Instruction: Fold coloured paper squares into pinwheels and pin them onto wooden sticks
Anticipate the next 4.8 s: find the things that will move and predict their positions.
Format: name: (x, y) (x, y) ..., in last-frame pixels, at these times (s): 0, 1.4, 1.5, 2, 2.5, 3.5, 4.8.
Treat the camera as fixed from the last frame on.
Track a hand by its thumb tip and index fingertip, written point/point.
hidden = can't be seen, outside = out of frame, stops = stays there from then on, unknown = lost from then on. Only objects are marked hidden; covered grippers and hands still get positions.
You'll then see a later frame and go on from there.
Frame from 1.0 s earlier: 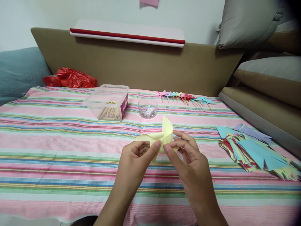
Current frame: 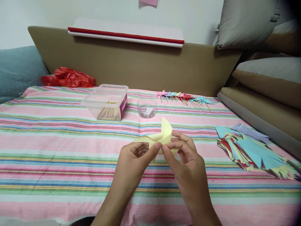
yellow paper pinwheel: (159, 139) (73, 128) (72, 129) (62, 136) (50, 136) (119, 129) (155, 139)
left hand: (163, 142)/(161, 152) (69, 130)/(75, 130) (67, 130)/(74, 131) (55, 137)/(61, 135) (45, 135)/(57, 134) (120, 131)/(124, 132) (157, 141)/(159, 146)
right hand: (163, 146)/(164, 150) (143, 105)/(145, 105) (141, 107)/(143, 106) (142, 113)/(144, 111) (141, 114)/(143, 112) (185, 155)/(182, 145) (178, 145)/(176, 144)

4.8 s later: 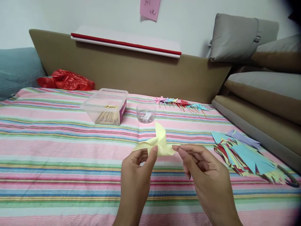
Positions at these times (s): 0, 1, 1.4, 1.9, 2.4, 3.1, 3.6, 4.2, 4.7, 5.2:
yellow paper pinwheel: (157, 144) (168, 147) (168, 147) (169, 148) (170, 148) (178, 149) (170, 168) (156, 157) (151, 166) (145, 169)
left hand: (159, 146)/(160, 152) (171, 151)/(169, 165) (172, 153)/(167, 168) (171, 154)/(168, 170) (171, 156)/(171, 163) (170, 160)/(173, 156) (161, 163)/(173, 166) (121, 148)/(123, 144) (113, 102)/(110, 101) unknown
right hand: (180, 151)/(177, 149) (174, 158)/(170, 159) (175, 156)/(171, 157) (174, 156)/(171, 158) (175, 154)/(173, 155) (178, 153)/(186, 142) (179, 162)/(175, 164) (165, 154)/(161, 158) (161, 161)/(157, 165) (155, 164)/(152, 168)

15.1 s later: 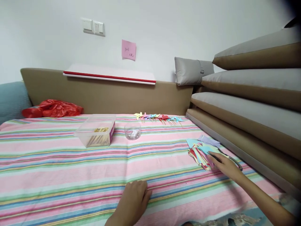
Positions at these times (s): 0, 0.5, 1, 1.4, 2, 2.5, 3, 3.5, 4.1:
light blue paper square: (211, 151) (211, 151) (217, 143) (182, 131) (143, 157) (137, 154) (131, 150) (135, 148) (136, 148)
left hand: (149, 188)/(147, 197) (149, 189)/(148, 195) (150, 191)/(148, 196) (142, 162)/(143, 168) (143, 152)/(144, 153) (136, 151)/(138, 157) (131, 147)/(132, 151) (135, 148)/(136, 154) (138, 150)/(138, 158)
right hand: (209, 156)/(206, 153) (206, 153)/(206, 151) (220, 145)/(218, 139) (190, 130)/(183, 129) (143, 150)/(145, 157) (144, 148)/(148, 137) (138, 160)/(134, 161) (139, 151)/(140, 156) (139, 151)/(141, 156)

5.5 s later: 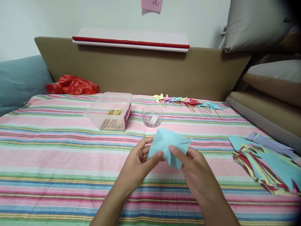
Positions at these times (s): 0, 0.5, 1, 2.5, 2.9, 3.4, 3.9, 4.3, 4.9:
light blue paper square: (168, 148) (165, 143) (161, 142) (161, 142) (162, 142) (163, 142) (162, 142) (162, 142) (169, 152)
left hand: (165, 152)/(162, 140) (165, 145)/(165, 151) (161, 143)/(160, 152) (162, 145)/(158, 158) (163, 145)/(157, 160) (166, 145)/(154, 159) (165, 145)/(159, 157) (163, 145)/(158, 158) (167, 153)/(160, 159)
right hand: (170, 147)/(167, 148) (166, 144)/(162, 141) (167, 142)/(163, 142) (167, 149)/(166, 152) (167, 148)/(166, 152) (167, 148)/(167, 153) (166, 147)/(168, 153) (175, 142)/(176, 136) (167, 153)/(162, 149)

